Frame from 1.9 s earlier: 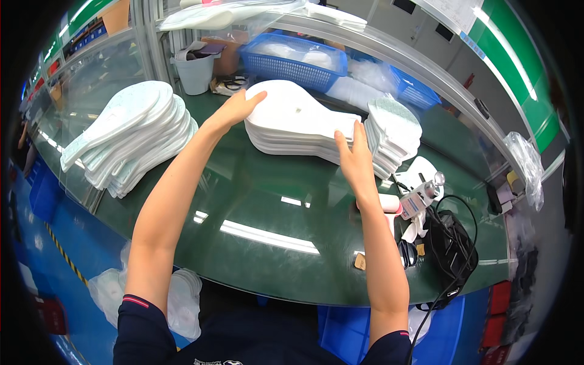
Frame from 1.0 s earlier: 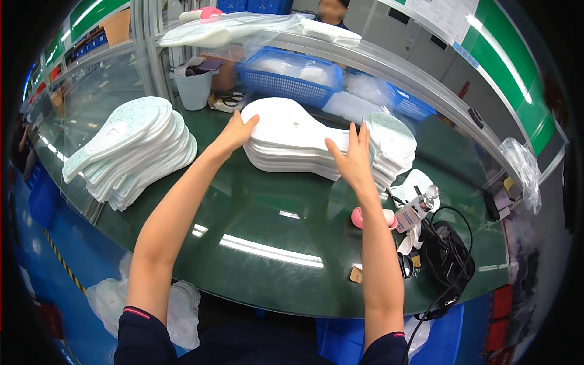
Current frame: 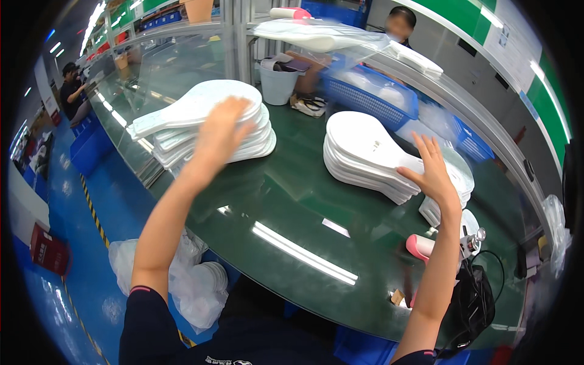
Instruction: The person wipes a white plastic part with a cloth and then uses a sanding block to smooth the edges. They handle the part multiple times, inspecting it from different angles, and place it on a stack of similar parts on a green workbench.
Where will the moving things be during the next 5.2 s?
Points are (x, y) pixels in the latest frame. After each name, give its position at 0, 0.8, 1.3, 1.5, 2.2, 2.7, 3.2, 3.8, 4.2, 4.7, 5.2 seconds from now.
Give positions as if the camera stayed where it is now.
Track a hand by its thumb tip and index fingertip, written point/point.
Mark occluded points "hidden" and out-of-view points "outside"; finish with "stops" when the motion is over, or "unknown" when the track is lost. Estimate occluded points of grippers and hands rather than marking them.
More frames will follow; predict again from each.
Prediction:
white plastic part with green floral face: (193, 105) (236, 95) (355, 256) (356, 266) (375, 278) (369, 280) (359, 281) (355, 280) (335, 273) (317, 260) (369, 254)
left hand: (251, 125)/(249, 105) (242, 95)/(251, 69) (325, 275)/(328, 228) (325, 277)/(316, 224) (311, 270)/(324, 253) (294, 271)/(306, 259) (284, 268)/(294, 260) (278, 269)/(288, 259) (262, 267)/(274, 237) (245, 246)/(257, 221) (313, 288)/(328, 263)
right hand: (402, 175)/(416, 137) (342, 290)/(367, 231) (401, 279)/(388, 251) (413, 290)/(399, 266) (397, 316)/(433, 291) (408, 314)/(428, 293) (400, 313)/(422, 289) (420, 312)/(419, 280) (414, 308)/(403, 275) (407, 305)/(396, 270) (460, 274)/(422, 232)

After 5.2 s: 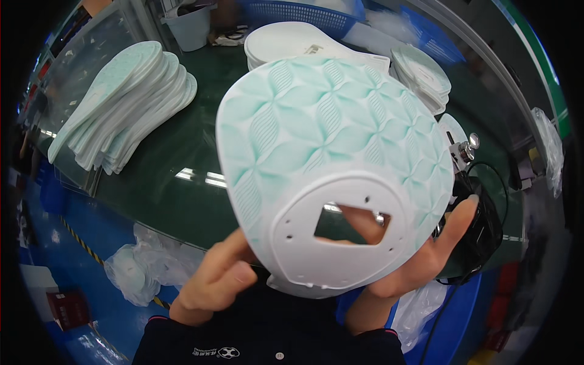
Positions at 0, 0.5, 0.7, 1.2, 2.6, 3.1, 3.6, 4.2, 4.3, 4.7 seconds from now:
white plastic part with green floral face: (339, 187) (395, 152) (405, 156) (256, 174) (374, 171) (374, 164) (302, 187) (290, 204) (283, 210) (281, 212)
small tan sandpaper piece: hidden hidden hidden (383, 236) hidden hidden hidden (390, 228) (390, 232) (376, 277)
left hand: (255, 267)/(277, 217) (278, 344)/(304, 265) (270, 362)/(311, 281) (262, 276)/(259, 170) (303, 321)/(294, 226) (299, 338)/(272, 235) (286, 284)/(304, 244) (277, 250)/(288, 209) (279, 256)/(291, 214) (301, 278)/(299, 224)
right hand: (473, 207)/(406, 148) (521, 141)/(427, 87) (516, 147)/(432, 79) (271, 262)/(247, 214) (485, 184)/(422, 109) (514, 132)/(399, 72) (398, 126)/(316, 111) (390, 234)/(404, 228) (391, 232)/(403, 231) (369, 283)/(387, 255)

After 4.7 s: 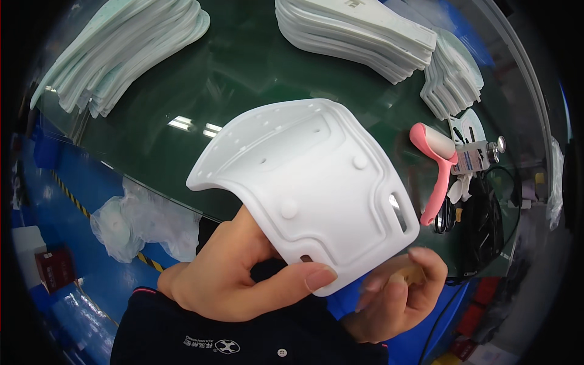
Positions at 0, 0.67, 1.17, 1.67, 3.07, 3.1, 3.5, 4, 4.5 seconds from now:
white plastic part with green floral face: (303, 173) (287, 162) (286, 164) (286, 165) (285, 166) (283, 165) (283, 167) (280, 166) (289, 166)
small tan sandpaper piece: (410, 276) (370, 281) (358, 290) (341, 301) hidden hidden (340, 289) (345, 285) (343, 291)
left hand: (321, 271)/(326, 194) (306, 243)/(304, 178) (309, 258)/(302, 189) (312, 259)/(305, 201) (318, 253)/(311, 223) stops
right hand: (392, 279)/(415, 247) (359, 291)/(386, 243) (336, 296)/(372, 267) (305, 279)/(332, 276) (315, 272)/(343, 274) (314, 274)/(343, 274) (310, 274)/(343, 273) (323, 267)/(356, 267) (328, 269)/(355, 275)

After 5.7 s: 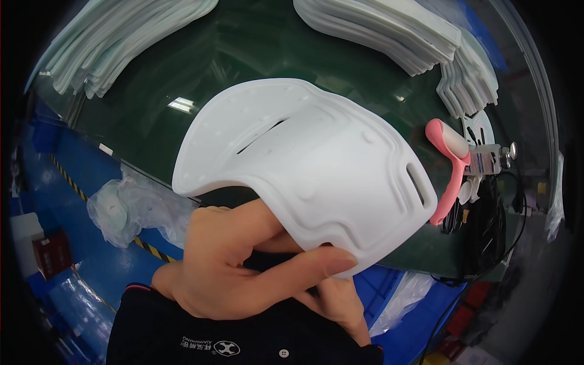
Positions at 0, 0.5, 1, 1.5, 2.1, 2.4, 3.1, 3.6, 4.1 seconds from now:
white plastic part with green floral face: (308, 160) (303, 155) (287, 152) (283, 155) (282, 155) (290, 157) stops
small tan sandpaper piece: hidden (361, 279) (367, 304) (353, 305) (353, 304) (355, 307) (356, 309) (366, 301) (366, 304)
left hand: (333, 267)/(339, 218) (316, 251)/(319, 196) (321, 260)/(317, 206) (323, 259)/(320, 225) (321, 253)/(316, 226) (320, 254)/(316, 228) (320, 254)/(322, 230) stops
right hand: (293, 283)/(297, 266) (357, 286)/(376, 248) (349, 299)/(390, 280) (312, 292)/(362, 284) (310, 279)/(351, 283) (305, 284)/(345, 284) (309, 282)/(355, 278) (315, 282)/(360, 280) (321, 270)/(365, 272)

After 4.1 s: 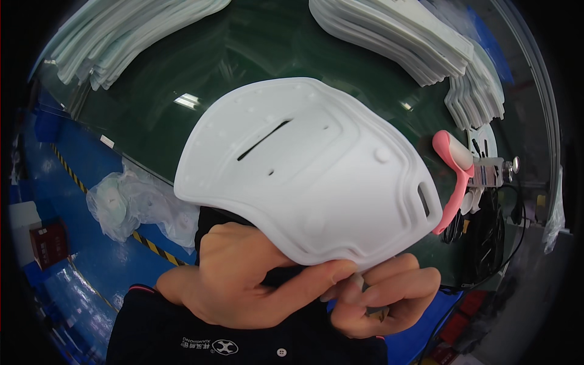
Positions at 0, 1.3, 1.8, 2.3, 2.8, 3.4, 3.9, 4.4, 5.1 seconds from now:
white plastic part with green floral face: (310, 168) (315, 174) (314, 176) (315, 175) (323, 179) (320, 179) (324, 175) (326, 180) (327, 180)
small tan sandpaper piece: (377, 313) (366, 326) (371, 326) (374, 327) (377, 327) (365, 311) (373, 305) (390, 306) (390, 308)
left hand: (335, 267)/(340, 243) (341, 286)/(334, 261) (342, 283)/(339, 259) (345, 278)/(338, 259) (345, 279)/(333, 270) (350, 278)/(341, 263) (353, 280)/(349, 257) (350, 290)/(359, 261) (338, 282)/(355, 260)
right hand: (334, 279)/(378, 283) (322, 305)/(364, 312) (323, 303)/(364, 312) (330, 298)/(372, 311) (333, 298)/(362, 314) (331, 291)/(361, 312) (337, 288)/(369, 310) (354, 301)/(403, 307) (347, 289)/(384, 307)

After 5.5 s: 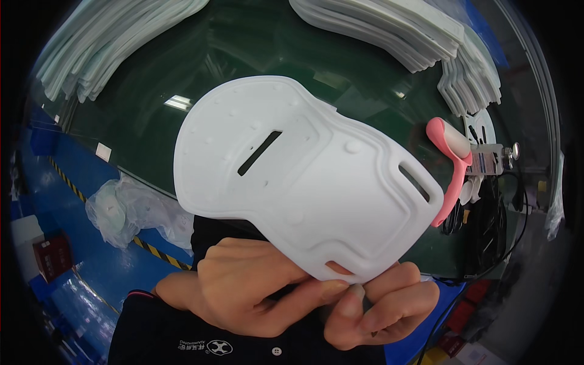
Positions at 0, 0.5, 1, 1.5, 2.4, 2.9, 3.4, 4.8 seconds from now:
white plastic part with green floral face: (305, 176) (301, 174) (290, 173) (295, 183) (304, 172) (291, 175) (292, 176) (259, 144)
small tan sandpaper piece: (367, 306) (359, 305) (416, 310) (384, 328) (372, 329) (379, 324) (389, 302) (400, 276)
left hand: (329, 281)/(338, 260) (318, 276)/(334, 259) (311, 286)/(328, 268) (310, 303)/(330, 283) (312, 281)/(334, 266) (308, 285)/(325, 269) (305, 292)/(318, 267) (275, 260)/(274, 196)
right hand: (329, 292)/(364, 314) (324, 288)/(352, 314) (378, 309)/(414, 292) (349, 329)/(381, 318) (320, 300)/(357, 311) (356, 280)/(377, 302) (359, 311)/(392, 285) (414, 274)/(391, 253)

